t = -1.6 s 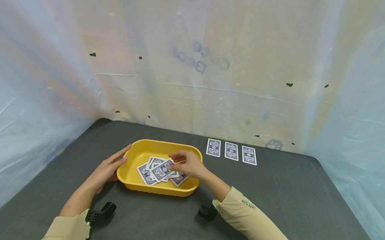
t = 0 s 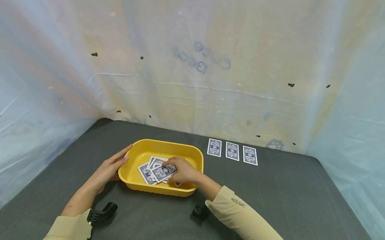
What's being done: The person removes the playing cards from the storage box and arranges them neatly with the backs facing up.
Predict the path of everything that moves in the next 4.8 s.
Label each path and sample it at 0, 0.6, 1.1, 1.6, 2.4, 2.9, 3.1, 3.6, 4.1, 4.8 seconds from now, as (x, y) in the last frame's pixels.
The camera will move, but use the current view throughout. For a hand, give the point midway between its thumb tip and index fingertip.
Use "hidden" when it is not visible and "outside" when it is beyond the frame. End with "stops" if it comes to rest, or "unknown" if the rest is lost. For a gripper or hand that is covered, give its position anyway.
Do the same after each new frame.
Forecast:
blue-backed playing card: (164, 171) (165, 173) (165, 171) (165, 171) (165, 166) (167, 163) (169, 161) (175, 157) (182, 155) (194, 154)
right hand: (162, 175) (164, 177) (164, 174) (167, 171) (167, 163) (169, 160) (171, 158) (178, 155) (185, 154) (197, 153)

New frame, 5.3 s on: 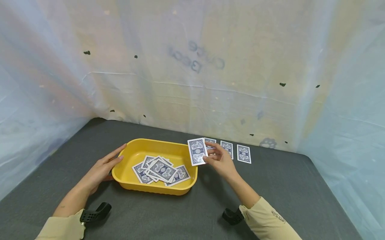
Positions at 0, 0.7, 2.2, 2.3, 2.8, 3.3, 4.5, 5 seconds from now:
blue-backed playing card: (198, 151) (208, 149) (228, 152) (230, 152) (233, 152) (237, 151) (250, 153) (254, 153)
right hand: (202, 152) (213, 150) (233, 153) (234, 153) (238, 153) (242, 152) (254, 154) (259, 155)

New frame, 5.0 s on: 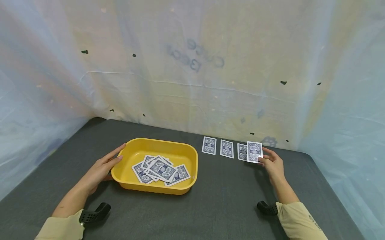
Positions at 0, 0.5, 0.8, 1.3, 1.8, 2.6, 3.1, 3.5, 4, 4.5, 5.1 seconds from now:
blue-backed playing card: (254, 152) (259, 152) (261, 153) (262, 154) (262, 155) stops
right hand: (259, 154) (264, 154) (266, 155) (267, 156) (267, 158) (267, 160) (266, 162) (265, 158) (259, 153) (252, 150) (244, 151)

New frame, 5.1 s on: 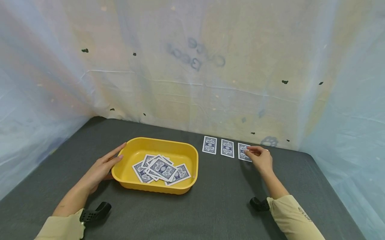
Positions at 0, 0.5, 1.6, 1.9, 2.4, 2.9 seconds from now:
right hand: (245, 150) (237, 153) (217, 153) (208, 153) (194, 151) (183, 151)

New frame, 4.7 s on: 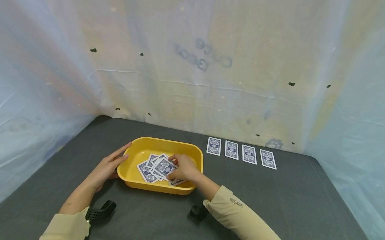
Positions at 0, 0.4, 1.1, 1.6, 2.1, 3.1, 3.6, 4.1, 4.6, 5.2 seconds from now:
blue-backed playing card: (167, 169) (168, 169) (170, 161) (174, 157) (181, 156) (205, 153) (211, 154) (214, 157) (214, 161) (212, 164)
right hand: (165, 170) (167, 167) (172, 156) (176, 153) (184, 151) (207, 149) (213, 150) (216, 152) (216, 156) (214, 160)

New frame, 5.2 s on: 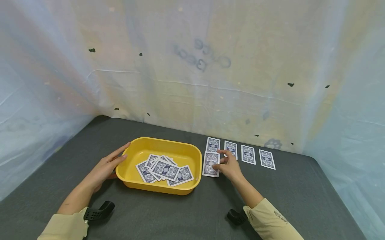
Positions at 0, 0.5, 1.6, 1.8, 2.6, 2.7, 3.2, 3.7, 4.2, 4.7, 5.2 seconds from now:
right hand: (213, 160) (213, 162) (211, 163) (210, 160) (197, 148) (195, 148) (185, 149) (173, 154) (164, 162) (163, 169) (165, 172)

